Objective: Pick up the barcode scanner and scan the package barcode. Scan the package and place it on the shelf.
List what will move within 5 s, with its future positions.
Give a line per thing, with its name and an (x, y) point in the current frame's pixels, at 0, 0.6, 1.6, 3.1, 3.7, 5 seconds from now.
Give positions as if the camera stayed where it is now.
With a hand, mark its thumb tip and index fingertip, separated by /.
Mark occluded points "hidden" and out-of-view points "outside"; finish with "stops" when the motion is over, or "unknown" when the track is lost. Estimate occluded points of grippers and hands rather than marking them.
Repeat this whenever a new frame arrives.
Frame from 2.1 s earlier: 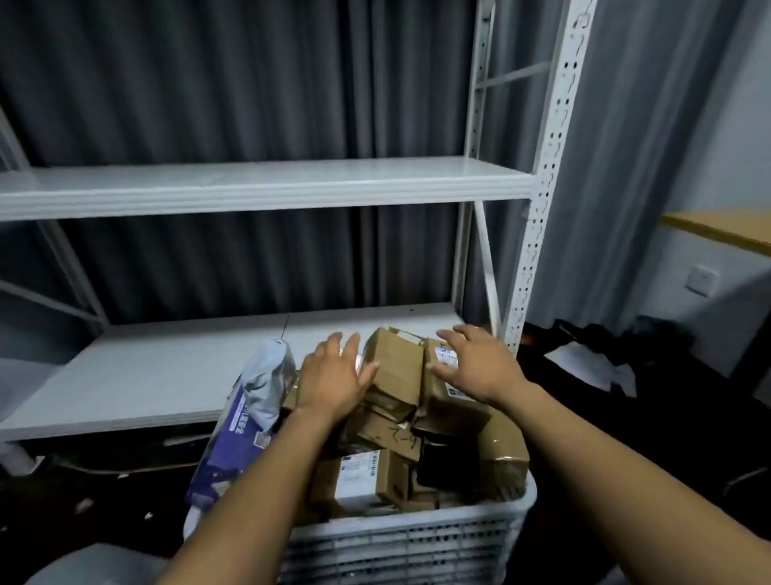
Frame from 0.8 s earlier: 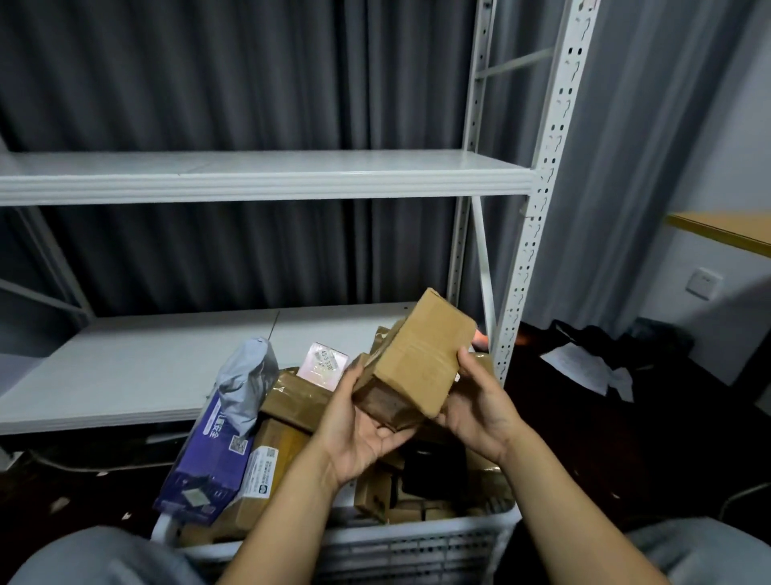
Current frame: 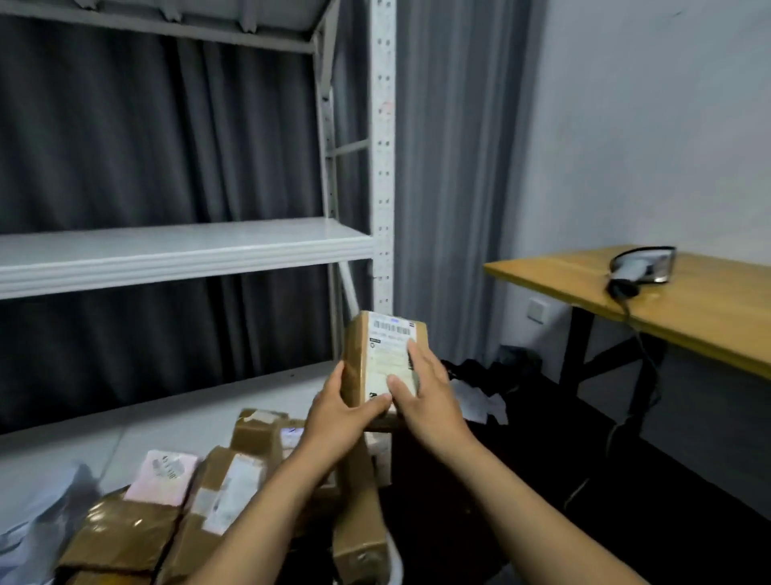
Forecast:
small brown box with blue dot: (384, 365) (489, 279) (405, 292) (187, 436) (199, 404) (274, 228)
black and grey barcode scanner: (638, 268) (636, 256) (515, 249) (272, 402) (285, 372) (328, 188)
left hand: (396, 394)/(353, 359) (502, 290)/(460, 268) (408, 303)/(371, 277) (148, 445)/(133, 426) (158, 407)/(154, 402) (276, 219)/(259, 202)
right hand: (389, 375)/(411, 339) (600, 274)/(628, 271) (504, 275)/(506, 271) (297, 426)/(302, 414) (303, 400)/(311, 398) (333, 222)/(338, 226)

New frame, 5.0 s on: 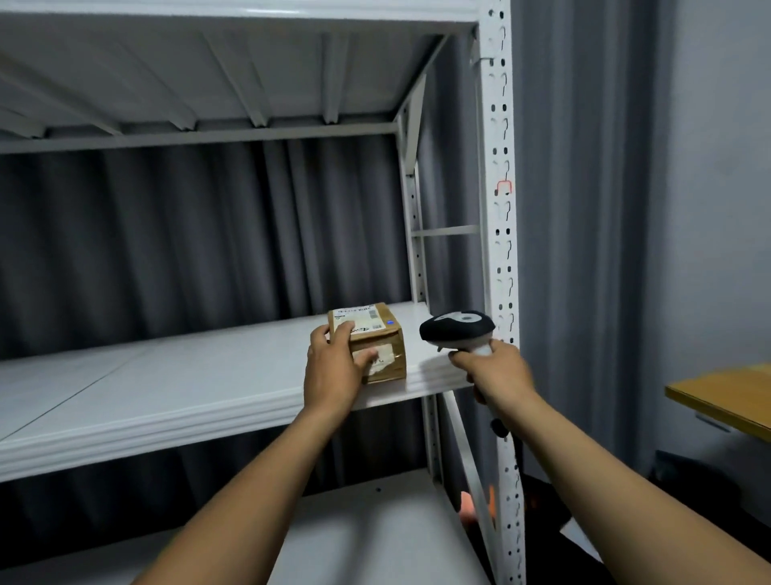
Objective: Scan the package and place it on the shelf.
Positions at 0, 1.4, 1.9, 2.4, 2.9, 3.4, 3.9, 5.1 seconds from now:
small brown box with blue dot: (367, 341) (370, 307) stops
black and grey barcode scanner: (461, 334) outside outside outside outside outside (489, 421) (472, 318)
brown box marked 5-3: hidden outside outside outside outside outside (374, 405) (395, 334)
left hand: (374, 347)/(351, 323) outside outside outside outside outside (342, 411)/(351, 409) (389, 342)/(370, 306)
right hand: (453, 354)/(461, 358) outside outside outside outside outside (477, 450)/(493, 459) (466, 335)/(472, 343)

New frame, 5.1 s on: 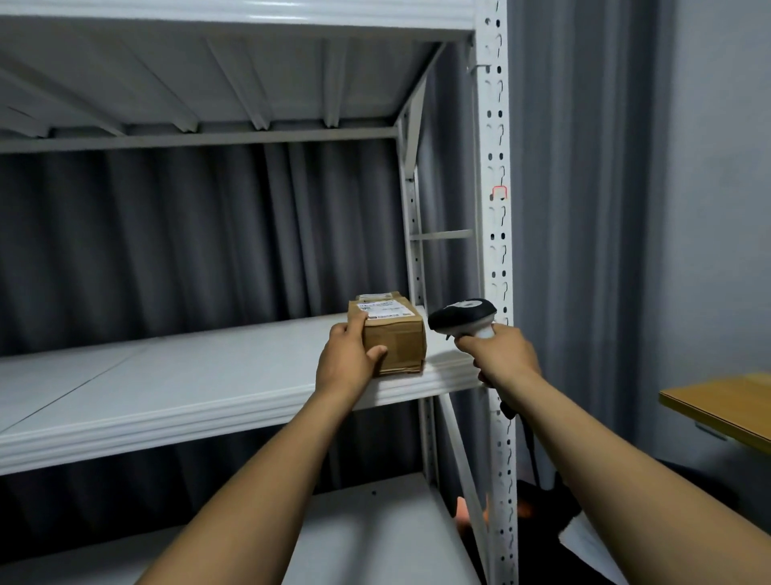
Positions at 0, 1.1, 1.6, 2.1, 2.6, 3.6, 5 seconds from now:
black and grey barcode scanner: (465, 321) outside outside outside outside outside (455, 481)
long brown box marked 4-1: outside outside outside outside outside outside (295, 567)
left hand: (383, 343)/(365, 307) outside outside outside outside outside (271, 532)/(280, 501)
right hand: (458, 338)/(465, 346) outside outside outside outside outside (439, 525)/(455, 530)

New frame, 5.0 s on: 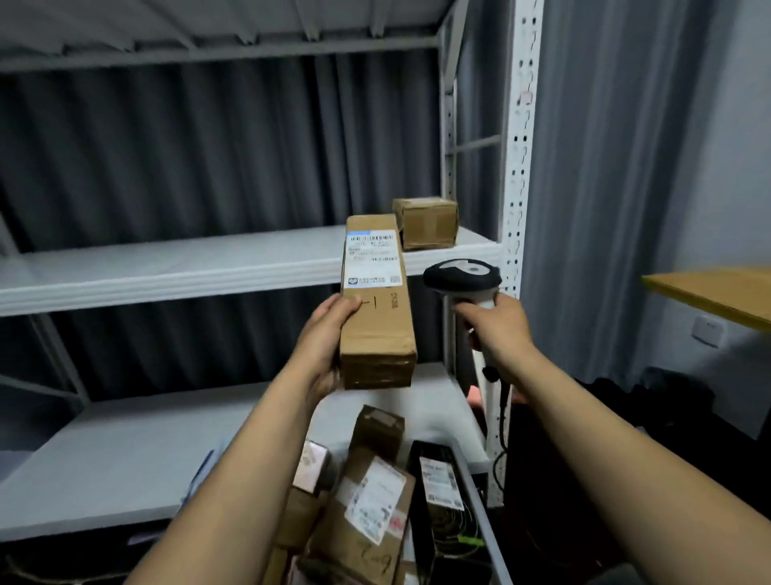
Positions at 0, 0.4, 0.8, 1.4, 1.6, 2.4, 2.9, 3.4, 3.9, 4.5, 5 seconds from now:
black and grey barcode scanner: (465, 282) (451, 225) (450, 208) (444, 198) (447, 200) (471, 340) (506, 462) (508, 470) (501, 442) (470, 434) (476, 435)
long brown box marked 4-1: (376, 299) (375, 245) (376, 237) (382, 227) stops
long black box with gold rings: (447, 513) (447, 513) (447, 513) (447, 513) (447, 513) (447, 513) (461, 495) (470, 491) (463, 456) (391, 432) (384, 442)
left hand: (357, 300)/(357, 296) (368, 219)/(376, 228) (365, 188)/(366, 205) (388, 232)/(377, 208) (392, 231)/(380, 207) (414, 390)/(402, 357) (464, 544)/(435, 521) (475, 521)/(448, 515) (446, 537)/(435, 493) (343, 487)/(341, 442) (336, 495)/(335, 445)
right hand: (453, 305)/(462, 310) (445, 240)/(451, 246) (448, 225)/(453, 228) (440, 210)/(448, 214) (445, 210)/(452, 215) (470, 358)/(481, 363) (505, 476)/(520, 483) (507, 488)/(520, 499) (489, 460)/(489, 458) (465, 458)/(472, 448) (474, 459)/(479, 451)

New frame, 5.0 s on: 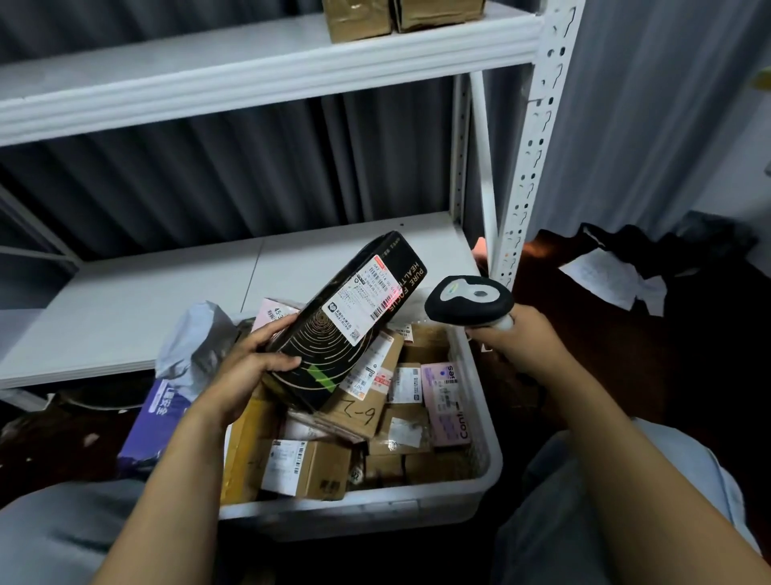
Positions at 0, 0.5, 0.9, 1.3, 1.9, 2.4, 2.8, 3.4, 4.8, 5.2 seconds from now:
black and grey barcode scanner: (470, 304) (475, 288) (442, 186) (391, 26) outside outside outside (399, 17) (436, 332) (417, 307)
long black box with gold rings: (345, 321) (341, 306) (278, 217) (180, 110) (236, 7) outside outside (297, 2) stops
brown box marked 6-2: (358, 392) (358, 392) (358, 392) (358, 392) (358, 392) (358, 392) (358, 392) (358, 392) (362, 371) (335, 335)
left hand: (301, 369)/(301, 316) (301, 352)/(298, 311) (215, 252)/(249, 250) (132, 104)/(167, 128) outside (261, 8)/outside outside (286, 61)/(270, 2) (368, 382)/(350, 321) (327, 347)/(311, 339)
right hand: (464, 331)/(472, 321) (468, 314)/(475, 312) (421, 222)/(438, 225) (371, 63)/(389, 74) outside outside outside (391, 48)/(405, 59) (427, 351)/(435, 355) (398, 327)/(407, 323)

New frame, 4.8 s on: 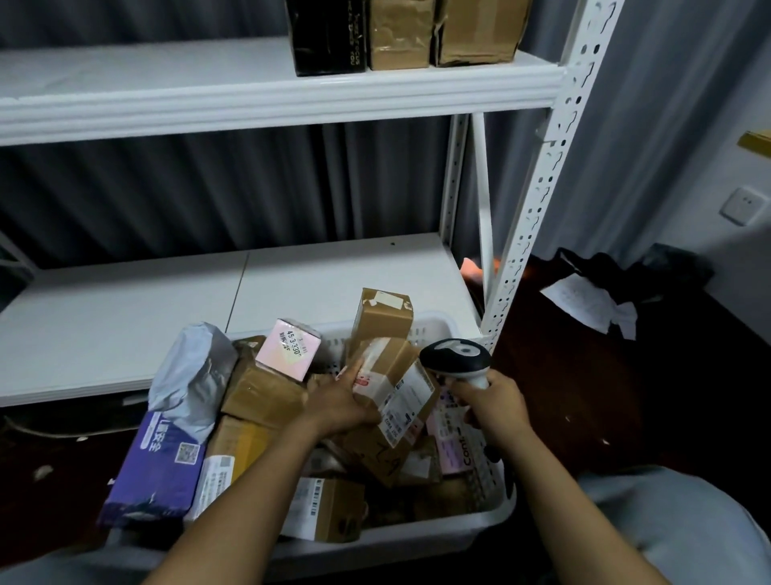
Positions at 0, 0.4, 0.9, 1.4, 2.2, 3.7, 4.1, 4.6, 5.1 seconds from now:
black and grey barcode scanner: (458, 362) (447, 339) (421, 332) (415, 334) (408, 308) outside outside outside (433, 234)
brown box marked 6-2: (388, 404) (370, 367) (337, 350) (296, 362) (282, 350) outside outside outside (218, 7)
left hand: (386, 413)/(364, 348) (350, 378)/(327, 368) (313, 388)/(298, 334) (266, 394)/(258, 329) (237, 365)/(237, 335) (229, 39)/outside (231, 20)/outside (266, 53)/outside (328, 300)/(316, 265)
right hand: (449, 382)/(458, 386) (429, 360)/(435, 354) (404, 355)/(411, 351) (409, 364)/(418, 357) (397, 338)/(406, 329) outside outside (355, 28)/(374, 42) (426, 258)/(440, 259)

